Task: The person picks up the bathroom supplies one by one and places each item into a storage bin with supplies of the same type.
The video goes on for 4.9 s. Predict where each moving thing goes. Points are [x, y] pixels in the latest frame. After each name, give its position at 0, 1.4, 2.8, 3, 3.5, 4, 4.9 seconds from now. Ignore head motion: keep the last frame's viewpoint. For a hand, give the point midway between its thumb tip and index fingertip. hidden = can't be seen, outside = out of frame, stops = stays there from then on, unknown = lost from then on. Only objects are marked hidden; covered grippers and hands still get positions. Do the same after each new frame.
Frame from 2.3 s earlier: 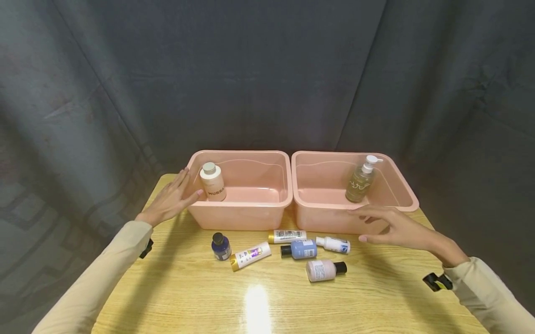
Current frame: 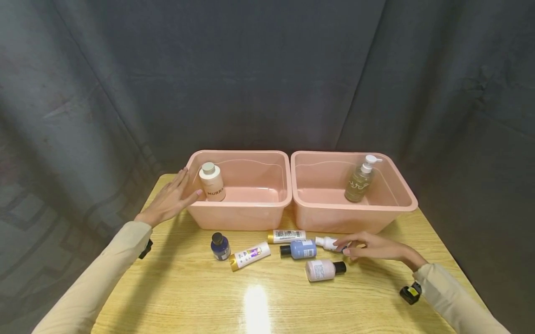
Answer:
pale pink bottle with black cap: [324, 270] [324, 270] [324, 268] [323, 266] [323, 264] [320, 262] [319, 260]
right hand: [346, 251] [341, 262] [343, 264] [342, 259] [340, 256] [337, 253] [336, 248]

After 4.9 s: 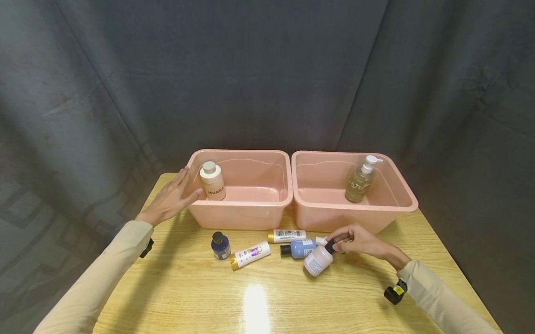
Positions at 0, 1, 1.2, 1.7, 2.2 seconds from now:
pale pink bottle with black cap: [319, 260] [320, 246] [319, 244] [320, 239] [316, 228]
right hand: [336, 247] [339, 233] [340, 231] [340, 226] [337, 214]

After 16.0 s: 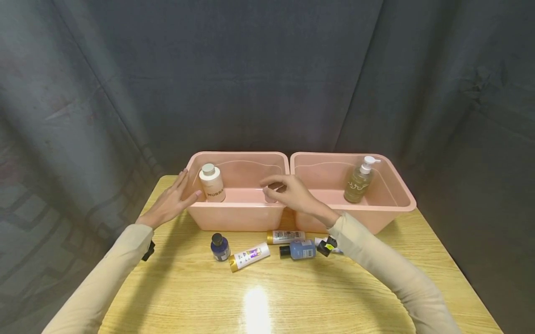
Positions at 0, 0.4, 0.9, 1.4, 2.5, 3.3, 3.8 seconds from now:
right hand: [264, 189] [264, 195] [268, 201] [273, 206] [283, 222] [294, 234] [296, 238]

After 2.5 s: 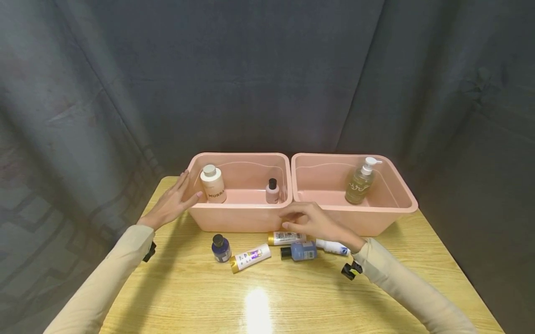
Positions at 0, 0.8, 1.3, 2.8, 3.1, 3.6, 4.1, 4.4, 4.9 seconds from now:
light blue bottle with black cap: [300, 251] [300, 251] [300, 251] [300, 250] [299, 250] [299, 252] [298, 251] [295, 250] [293, 243]
right hand: [284, 223] [295, 235] [297, 239] [299, 255] [298, 256] [299, 258] [298, 257] [296, 254] [293, 249]

